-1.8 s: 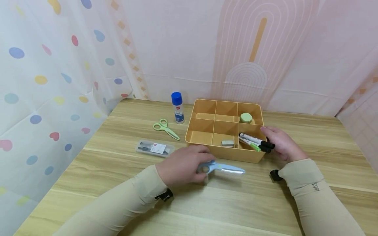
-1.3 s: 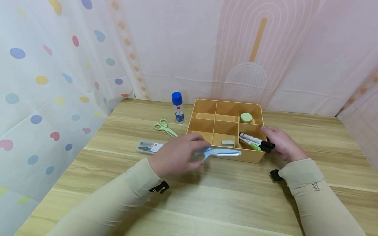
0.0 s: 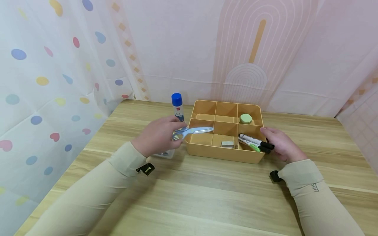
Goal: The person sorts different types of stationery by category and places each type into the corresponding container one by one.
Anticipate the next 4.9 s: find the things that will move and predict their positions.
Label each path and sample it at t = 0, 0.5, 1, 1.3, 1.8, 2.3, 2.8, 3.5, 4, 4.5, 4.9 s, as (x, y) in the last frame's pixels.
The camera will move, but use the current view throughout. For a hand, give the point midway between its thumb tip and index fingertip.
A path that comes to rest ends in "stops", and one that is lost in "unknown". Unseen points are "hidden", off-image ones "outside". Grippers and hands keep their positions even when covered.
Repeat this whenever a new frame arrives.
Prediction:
left hand: (177, 133) (175, 133) (175, 134) (176, 135) (179, 135) (181, 136) (182, 137) (184, 136) (184, 135) (182, 124) (173, 120)

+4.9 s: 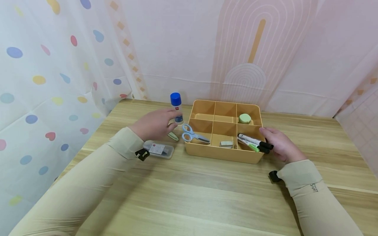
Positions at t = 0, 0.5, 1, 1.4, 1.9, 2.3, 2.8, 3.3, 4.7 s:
light green scissors: (171, 134) (171, 134) (171, 134) (171, 134) (171, 134) (167, 127) (167, 128) (167, 129) (164, 126)
left hand: (172, 120) (160, 119) (156, 120) (154, 123) (155, 124) (156, 124) (155, 126) (154, 127) (149, 124)

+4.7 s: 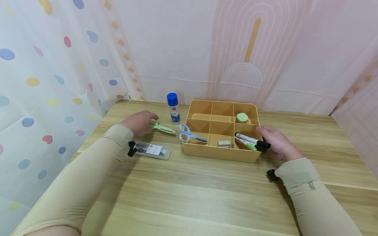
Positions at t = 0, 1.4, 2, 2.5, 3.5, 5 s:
light green scissors: (159, 127) (159, 121) (167, 120) (178, 124) (186, 129) (191, 134)
left hand: (146, 125) (145, 119) (153, 119) (162, 123) (168, 129) (174, 135)

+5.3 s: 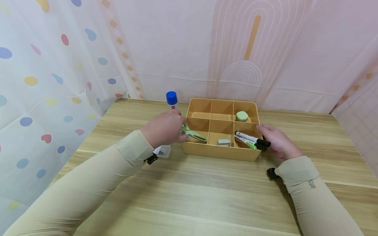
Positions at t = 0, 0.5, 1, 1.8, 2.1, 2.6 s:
left hand: (176, 134) (177, 135) (179, 133) (183, 131) (181, 129) unknown

